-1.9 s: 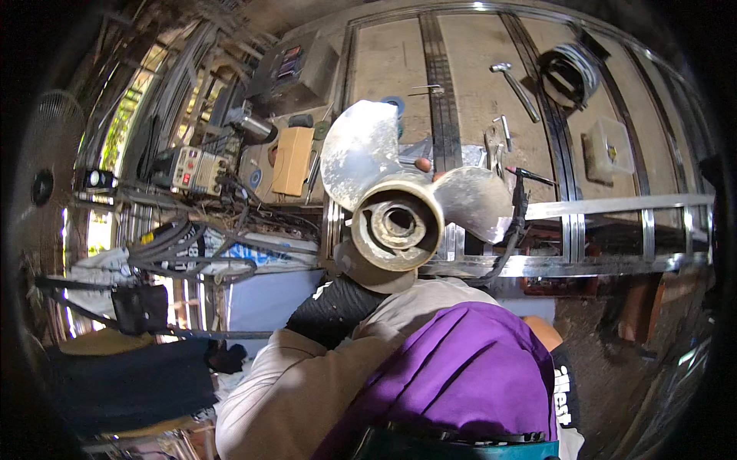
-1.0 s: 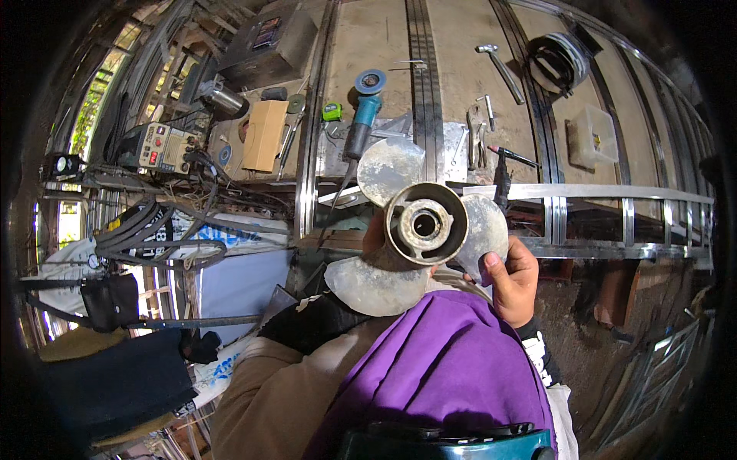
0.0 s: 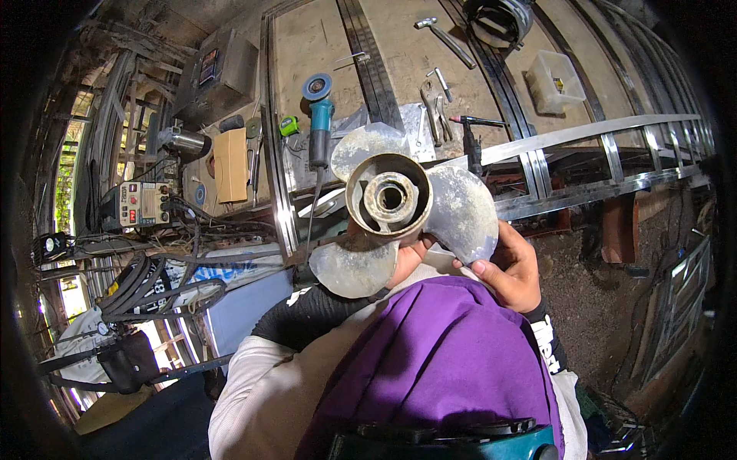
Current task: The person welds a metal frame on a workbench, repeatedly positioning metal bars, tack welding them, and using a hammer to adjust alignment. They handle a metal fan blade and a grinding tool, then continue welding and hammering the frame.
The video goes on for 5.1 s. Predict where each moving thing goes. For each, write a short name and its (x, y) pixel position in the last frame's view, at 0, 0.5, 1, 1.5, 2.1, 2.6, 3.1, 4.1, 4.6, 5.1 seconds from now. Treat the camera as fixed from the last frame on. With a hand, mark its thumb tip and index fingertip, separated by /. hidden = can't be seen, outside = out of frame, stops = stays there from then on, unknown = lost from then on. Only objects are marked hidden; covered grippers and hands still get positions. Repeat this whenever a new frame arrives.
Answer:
three-blade metal propeller: (394, 205) (379, 206) (367, 204) (387, 227) (403, 241) (409, 181) (466, 187) (395, 222) (374, 229) (371, 258)
left hand: (363, 196)/(403, 187) (357, 200)/(394, 185) (341, 206)/(374, 185) (334, 211)/(392, 192) (344, 218)/(414, 198) (365, 166)/(375, 140) (432, 299)/(398, 155) (347, 232)/(356, 238) (326, 245)/(337, 247) (301, 291)/(311, 297)
right hand: (474, 266)/(474, 220) (478, 266)/(461, 222) (473, 250)/(458, 208) (484, 253)/(469, 225) (489, 246)/(469, 230) (432, 210)/(452, 139) (495, 151)/(459, 137) (445, 190)/(406, 202) (414, 205)/(375, 207) (387, 243)/(355, 238)

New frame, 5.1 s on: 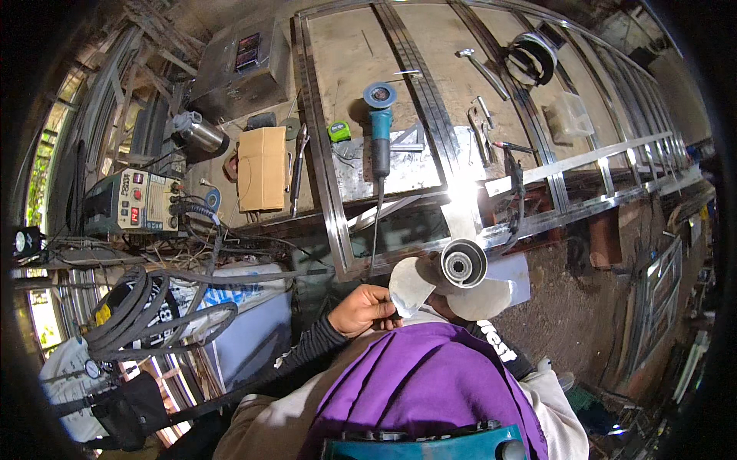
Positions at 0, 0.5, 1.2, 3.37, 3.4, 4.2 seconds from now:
three-blade metal propeller: (458, 264) (427, 248) (286, 289) hidden hidden hidden
short shiny metal bar: (485, 109) (485, 109) (486, 111) hidden hidden (347, 130)
triangular metal square: (407, 141) (407, 141) (407, 141) (360, 151) (359, 154) hidden
left hand: (393, 304)/(401, 310) (378, 273)/(390, 265) (282, 342)/(286, 337) (348, 416)/(351, 423) (349, 416)/(352, 423) (329, 405)/(331, 410)
right hand: (461, 252)/(426, 248) (443, 242)/(421, 241) (487, 122)/(490, 121) (385, 156)/(380, 144) (377, 160)/(372, 148) (351, 157)/(351, 142)

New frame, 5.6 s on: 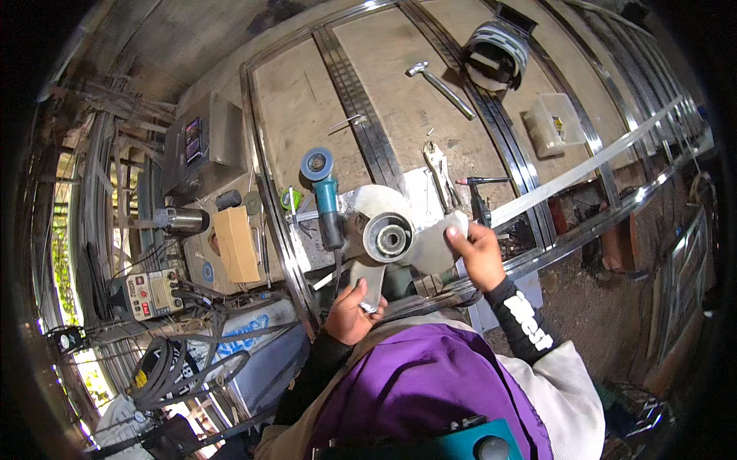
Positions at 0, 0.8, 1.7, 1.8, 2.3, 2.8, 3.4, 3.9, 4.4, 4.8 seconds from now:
three-blade metal propeller: (391, 238) (427, 105) (391, 145) stops
thin metal latch rod: (349, 120) (349, 120) (344, 118) (343, 118) (341, 117) (343, 114) (344, 118) (368, 115) stops
left hand: (359, 278)/(376, 279) (368, 357)/(355, 354) (383, 388)/(376, 385) (391, 398)/(384, 395) (413, 413)/(410, 414) (400, 407)/(400, 406) (399, 406)/(397, 408) (410, 409)/(407, 408) (380, 397)/(378, 397) (385, 408)/(383, 406)
right hand: (449, 233)/(446, 233) (440, 152)/(426, 141) (341, 124)/(348, 118) (338, 131)/(347, 116) (340, 115)/(345, 108) (342, 112)/(351, 104) (342, 113)/(358, 101) (362, 97)/(369, 87) (360, 113)/(371, 106) (357, 101)/(372, 106)

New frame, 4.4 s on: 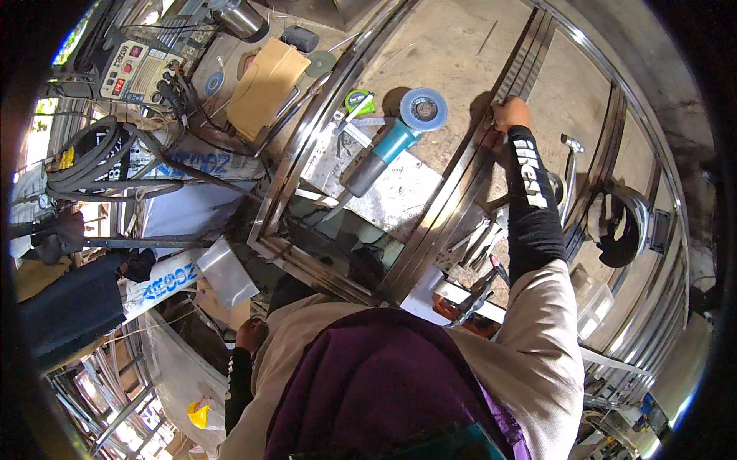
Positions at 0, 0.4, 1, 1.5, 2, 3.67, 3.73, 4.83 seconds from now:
left hand: (261, 322)/(259, 319) (257, 331)/(256, 326) (267, 337)/(266, 333) (265, 310)/(263, 305) (253, 213)/(258, 214) (287, 226)/(288, 209) (287, 225)/(288, 208) (287, 217)/(286, 204)
right hand: (492, 105)/(505, 111) (503, 96)/(506, 113) (507, 101)/(501, 108) (442, 180)/(445, 183) (392, 266)/(417, 246) (393, 268)/(415, 249) (397, 266)/(417, 248) (411, 246)/(444, 235)

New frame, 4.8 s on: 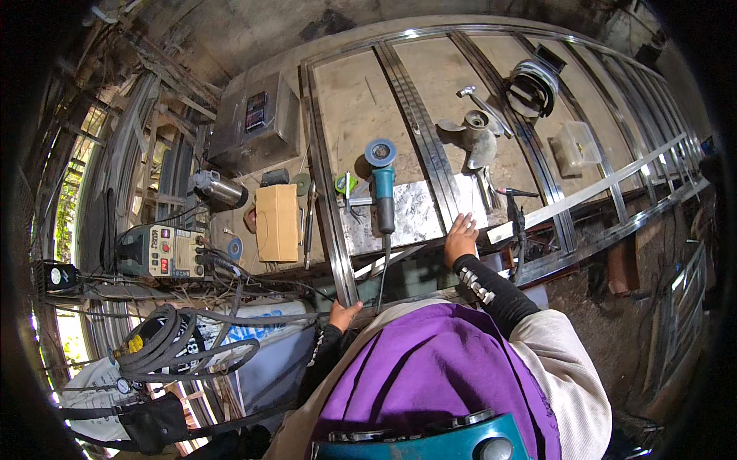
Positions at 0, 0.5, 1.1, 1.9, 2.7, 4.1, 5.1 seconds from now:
left hand: (361, 303)/(353, 298) (361, 303)/(355, 299) (350, 227)/(336, 212) (409, 129)/(406, 122) (409, 128)/(396, 132) (400, 132)/(398, 130) (348, 278)/(335, 264)
right hand: (456, 244)/(465, 214) (457, 239)/(464, 215) (450, 255)/(466, 218) (448, 252)/(455, 225) (447, 258)/(459, 224) stops

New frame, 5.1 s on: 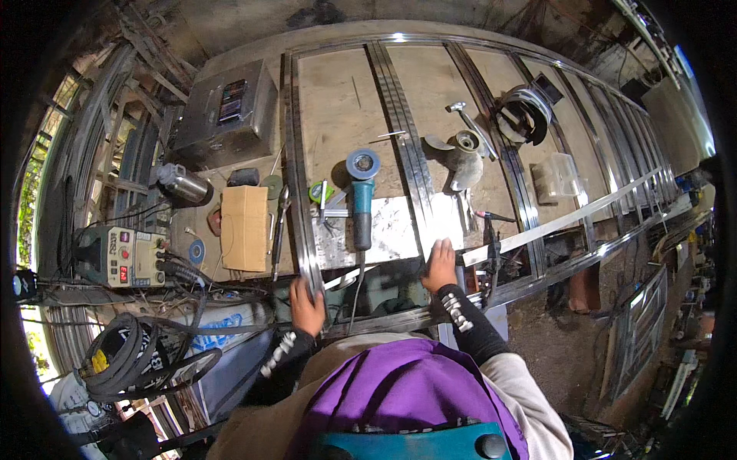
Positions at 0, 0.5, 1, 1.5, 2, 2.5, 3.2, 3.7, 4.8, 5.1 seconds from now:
left hand: (318, 292)/(304, 276) (334, 324)/(326, 317) (323, 323)/(323, 320) (325, 320)/(321, 317) (325, 311)/(313, 314) (329, 311)/(318, 318) (326, 312)/(326, 313) (329, 316)/(323, 316) (335, 312)/(328, 317) (333, 309)/(324, 314)
right hand: (421, 277)/(440, 238) (438, 254)/(450, 233) (433, 257)/(443, 237) (430, 264)/(441, 243) (430, 268)/(438, 243) (433, 271)/(442, 246) (428, 275)/(445, 247) (435, 258)/(441, 263) (448, 259)/(451, 265) (445, 255)/(449, 261)

